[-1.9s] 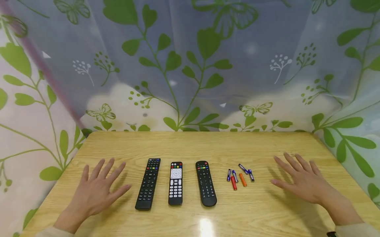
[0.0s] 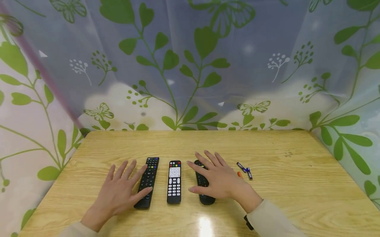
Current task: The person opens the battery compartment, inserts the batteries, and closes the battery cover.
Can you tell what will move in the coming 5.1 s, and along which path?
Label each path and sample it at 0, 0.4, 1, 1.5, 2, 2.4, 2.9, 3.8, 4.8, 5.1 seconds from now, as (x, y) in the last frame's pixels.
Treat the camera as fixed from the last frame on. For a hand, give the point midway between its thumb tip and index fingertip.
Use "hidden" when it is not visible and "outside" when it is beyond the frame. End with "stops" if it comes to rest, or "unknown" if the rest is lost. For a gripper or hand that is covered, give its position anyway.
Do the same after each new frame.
long black remote control: (148, 181) (148, 181) (148, 181) (148, 181) (148, 181) (148, 183) (148, 183) (146, 179) (145, 172) (146, 171)
left hand: (150, 175) (153, 174) (154, 174) (154, 173) (151, 177) (152, 179) (154, 177) (151, 175) (154, 156) (152, 150)
right hand: (190, 172) (175, 175) (164, 181) unknown

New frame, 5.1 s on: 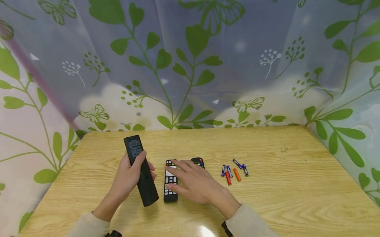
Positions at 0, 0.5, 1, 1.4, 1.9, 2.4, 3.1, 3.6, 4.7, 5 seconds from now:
black battery cover: (148, 190) (150, 186) (150, 184) (149, 186) (150, 187) (147, 188) (151, 186) (157, 181) (249, 143) (264, 149)
left hand: (147, 149) (148, 147) (145, 144) (146, 148) (147, 152) (141, 150) stops
right hand: (168, 173) (159, 172) (150, 178) (148, 178) (149, 180) (148, 181) (152, 180) (158, 176) (244, 142) (258, 149)

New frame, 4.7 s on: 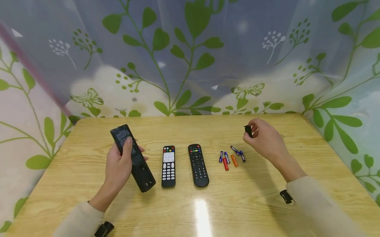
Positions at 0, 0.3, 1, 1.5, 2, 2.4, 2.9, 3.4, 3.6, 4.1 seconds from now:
black battery cover: (248, 131) (262, 137) (266, 152) stops
blue and silver battery: (235, 150) (235, 150) (235, 150) (235, 150) (235, 150) (232, 149) (229, 146) (231, 142) (229, 143) (203, 155)
right hand: (243, 130) (256, 137) (260, 148) (251, 144) (233, 145) (228, 147) (226, 146) (226, 142) (225, 143) (200, 154)

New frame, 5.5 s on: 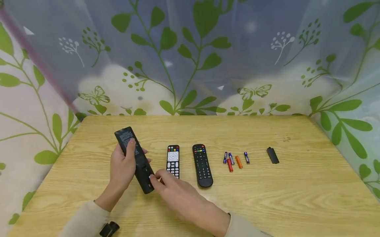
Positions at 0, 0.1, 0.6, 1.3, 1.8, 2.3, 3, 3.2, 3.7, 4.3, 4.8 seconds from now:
blue and silver battery: hidden hidden hidden (153, 184) (159, 188) (153, 187) (151, 182) (151, 181) (149, 180) (149, 178) (151, 176)

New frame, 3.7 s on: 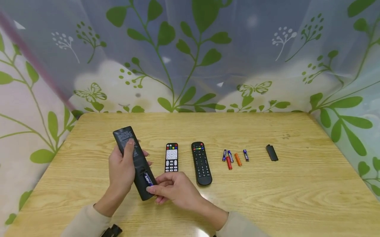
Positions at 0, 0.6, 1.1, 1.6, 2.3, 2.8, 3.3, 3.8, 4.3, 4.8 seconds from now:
long black remote control: (135, 163) (134, 161) (137, 158) (128, 157) (127, 162) (129, 164) (130, 166) (131, 167) stops
blue and silver battery: (148, 180) (147, 177) (150, 175) (142, 177) (141, 180) (142, 183) (142, 185) stops
left hand: (138, 139) (138, 138) (141, 135) (132, 134) (130, 138) (132, 140) (133, 142) stops
right hand: (152, 185) (153, 182) (156, 180) (195, 157) (219, 150) (220, 152) (219, 151) (220, 152) (220, 149) (225, 155)

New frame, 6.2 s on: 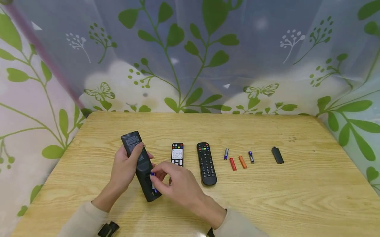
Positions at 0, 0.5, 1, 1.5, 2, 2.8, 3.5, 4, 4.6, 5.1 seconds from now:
long black remote control: (142, 166) (140, 165) (138, 164) (138, 166) (139, 166) (136, 162) (136, 161) (133, 162) (130, 164) (132, 165)
blue and silver battery: (154, 188) hidden hidden hidden hidden (149, 181) (148, 179) (146, 179) (143, 181) (144, 183)
blue and silver battery: (153, 174) (150, 177) (150, 177) (150, 177) (149, 177) (146, 178) (144, 180) (142, 181) (139, 182) (140, 184)
left hand: (146, 143) (144, 140) (142, 140) (143, 140) (144, 140) (139, 138) (139, 137) (136, 138) (134, 139) (135, 140)
right hand: (154, 173) (151, 175) (144, 185) (148, 180) (149, 183) (151, 183) (211, 148) (251, 138) (271, 142) (269, 149)

